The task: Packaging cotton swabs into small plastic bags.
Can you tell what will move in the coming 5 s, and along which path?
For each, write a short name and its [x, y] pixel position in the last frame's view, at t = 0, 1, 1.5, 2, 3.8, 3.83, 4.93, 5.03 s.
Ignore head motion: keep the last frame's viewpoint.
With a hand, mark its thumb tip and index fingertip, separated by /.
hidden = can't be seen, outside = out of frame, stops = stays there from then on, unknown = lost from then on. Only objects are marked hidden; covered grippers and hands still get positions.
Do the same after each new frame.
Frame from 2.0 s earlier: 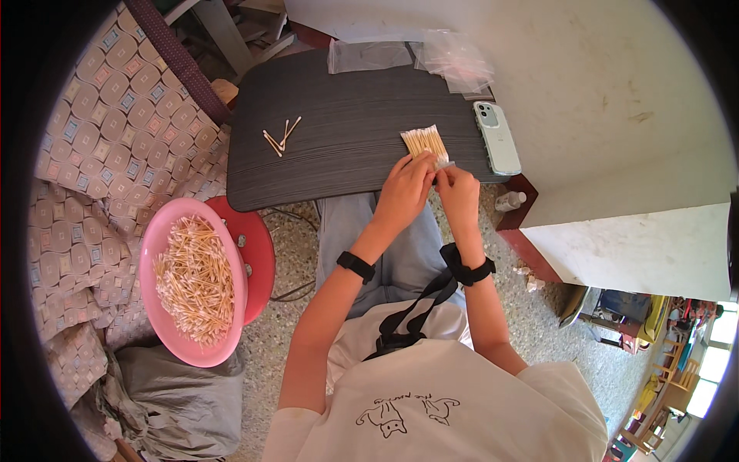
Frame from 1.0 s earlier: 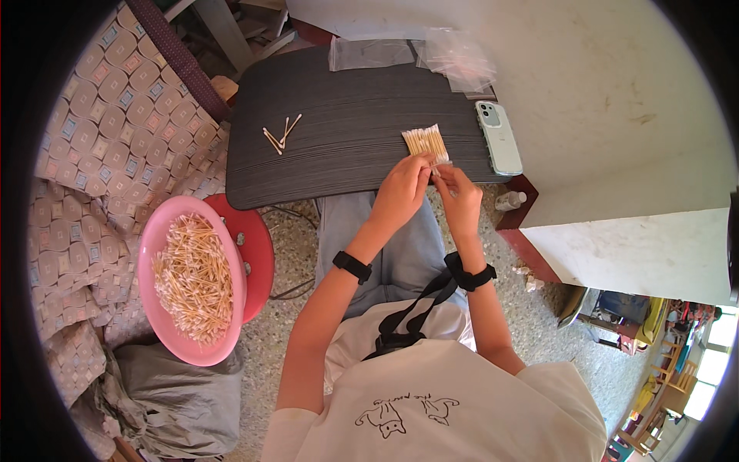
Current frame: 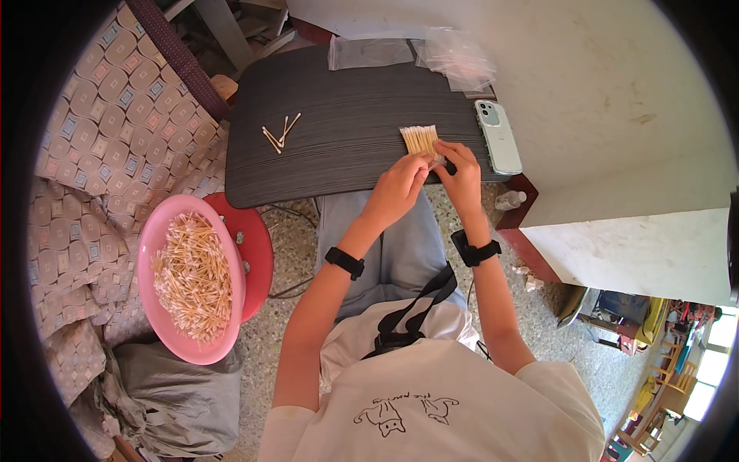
handful of loose cotton swabs: hidden hidden hidden hidden [160, 268] [160, 269] [185, 214] [219, 177]
left hand: [426, 171]/[423, 169] [429, 184]/[438, 159] [304, 150]/[293, 126] [211, 233]/[189, 205] [160, 259]/[160, 241] [159, 260]/[158, 242] [174, 178]/[179, 164] [221, 145]/[227, 127]
right hand: [435, 166]/[436, 145] [442, 171]/[436, 142] [457, 191]/[451, 165] [399, 228]/[386, 219] [394, 240]/[382, 234] stops

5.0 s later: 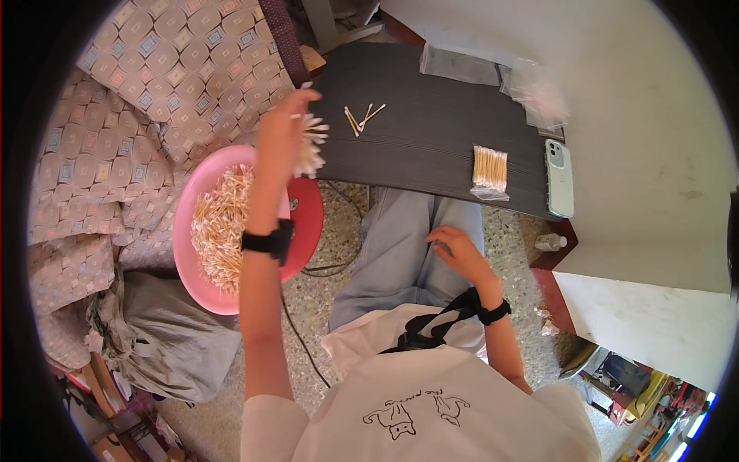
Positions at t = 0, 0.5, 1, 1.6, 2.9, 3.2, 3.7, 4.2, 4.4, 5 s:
handful of loose cotton swabs: [303, 139] [397, 126] [389, 123] [397, 124] [391, 115] stops
small bundle of cotton swabs: hidden hidden hidden hidden [427, 138] [428, 146] [422, 162] [423, 166] stops
single wooden cotton swab: hidden hidden hidden hidden hidden hidden hidden [444, 158] [434, 147] [433, 128]
left hand: [305, 110]/[315, 96] [411, 119]/[416, 108] [375, 123]/[368, 101] [389, 139]/[388, 115] [376, 130]/[379, 104] [375, 128]/[373, 100] [411, 180]/[417, 154] [413, 173]/[419, 149] [420, 178]/[425, 155] [405, 185]/[411, 162]
right hand: [437, 249]/[431, 241] [434, 252]/[427, 246] [433, 251]/[426, 248] [437, 241]/[430, 233] [438, 146]/[434, 138] [434, 151]/[432, 144] [436, 179]/[430, 155] [452, 164]/[451, 161] [439, 151]/[440, 148] [430, 179]/[428, 170]

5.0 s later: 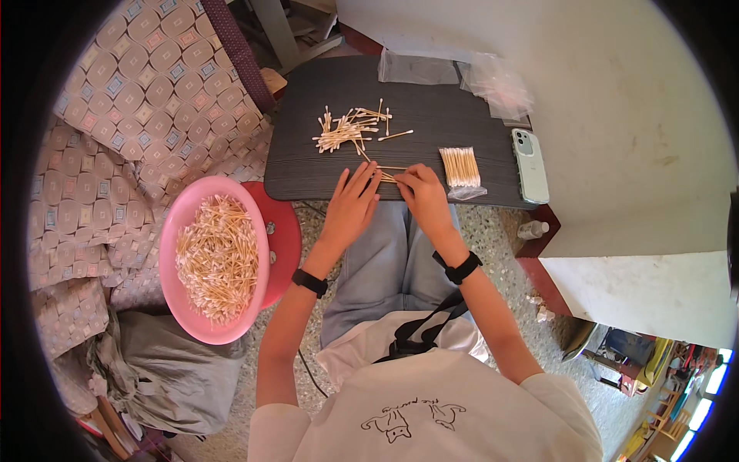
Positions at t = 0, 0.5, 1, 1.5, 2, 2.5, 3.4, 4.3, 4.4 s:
left hand: [376, 195]/[380, 171] [372, 193]/[373, 166] [379, 183]/[384, 162] [382, 206]/[388, 176] [393, 204]/[388, 169] [380, 194]/[361, 162] [359, 157]/[365, 145] [382, 184]/[383, 159] [383, 187]/[385, 161]
right hand: [400, 186]/[397, 177] [404, 182]/[404, 177] [401, 175]/[392, 164] [394, 217]/[396, 186] [401, 191]/[402, 165] [400, 188]/[406, 163] [402, 167]/[394, 151] [399, 182]/[397, 162] [399, 184]/[397, 164]

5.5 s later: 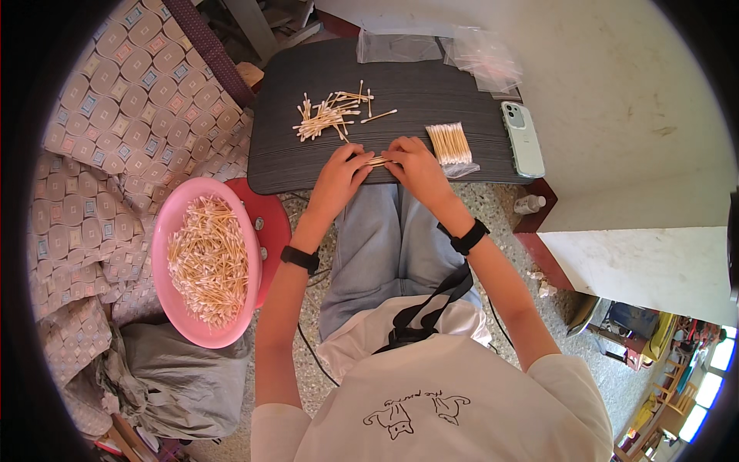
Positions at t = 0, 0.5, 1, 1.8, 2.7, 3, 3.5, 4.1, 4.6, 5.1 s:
left hand: [369, 169]/[374, 153] [367, 155]/[370, 145] [346, 156]/[356, 144] [353, 146]/[355, 127] [340, 127]/[352, 115] [375, 158]/[368, 134] [361, 144]/[367, 131] [374, 162]/[375, 142] [376, 164]/[378, 155] [374, 162]/[371, 156]
right hand: [389, 165]/[383, 156] [383, 156]/[379, 145] [400, 156]/[393, 146] [397, 149]/[387, 137] [392, 134]/[385, 119] [389, 159]/[387, 134] [390, 155]/[386, 130] [388, 163]/[382, 139] [387, 161]/[385, 158] [392, 164]/[386, 159]

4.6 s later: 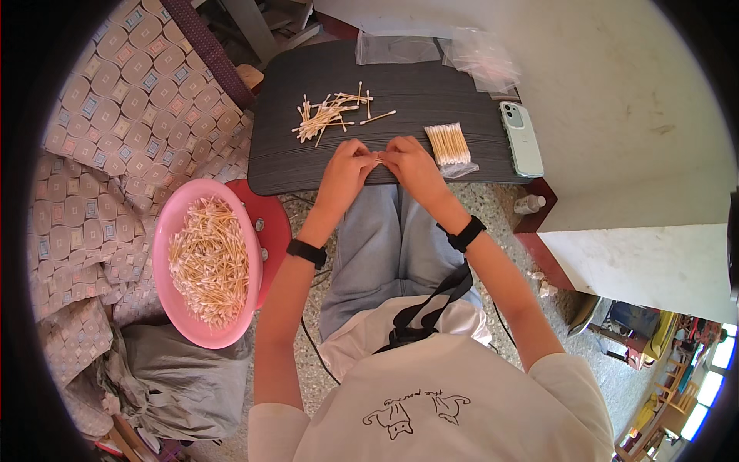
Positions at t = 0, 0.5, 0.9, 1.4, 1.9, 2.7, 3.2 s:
small bundle of cotton swabs: [379, 157] [377, 160] [376, 160] [377, 161] [391, 189] [411, 217] [422, 230]
left hand: [375, 164]/[376, 156] [373, 163]/[370, 157] [370, 160]/[367, 157] [365, 165]/[365, 160] [375, 197]/[387, 182] [404, 220]/[411, 214] [416, 236]/[420, 228]
right hand: [386, 162]/[384, 159] [390, 165]/[384, 160] [390, 163]/[387, 161] [389, 165]/[384, 160] [401, 190]/[396, 181] [421, 225]/[419, 213] [432, 238]/[430, 227]

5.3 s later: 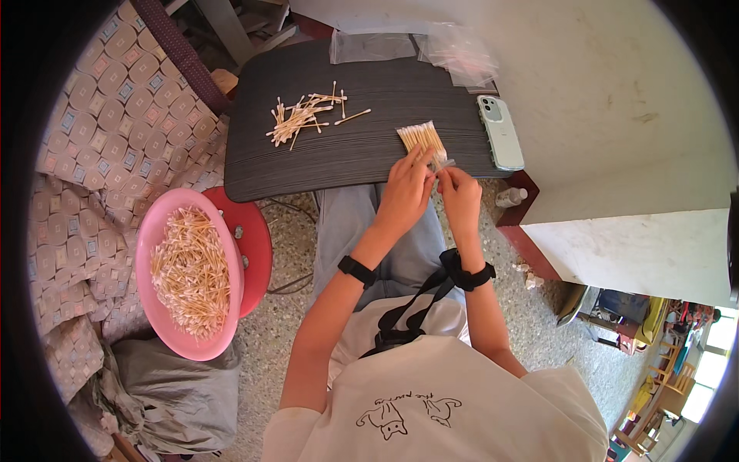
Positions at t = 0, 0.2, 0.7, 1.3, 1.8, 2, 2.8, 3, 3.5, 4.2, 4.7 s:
left hand: [431, 177]/[429, 169] [431, 179]/[435, 151] [429, 177]/[433, 152] [428, 177]/[432, 156] [429, 176]/[428, 170] [431, 175]/[428, 171] [429, 173]/[425, 171] [430, 174]/[428, 164] [427, 173]/[427, 161] [424, 172]/[423, 163] [422, 174]/[420, 169]
right hand: [441, 172]/[438, 174] [440, 167]/[449, 162] [436, 168]/[449, 164] [438, 165]/[452, 155] [438, 177]/[450, 172] [437, 177]/[444, 170] [439, 166]/[451, 154] [439, 167]/[447, 150] stops

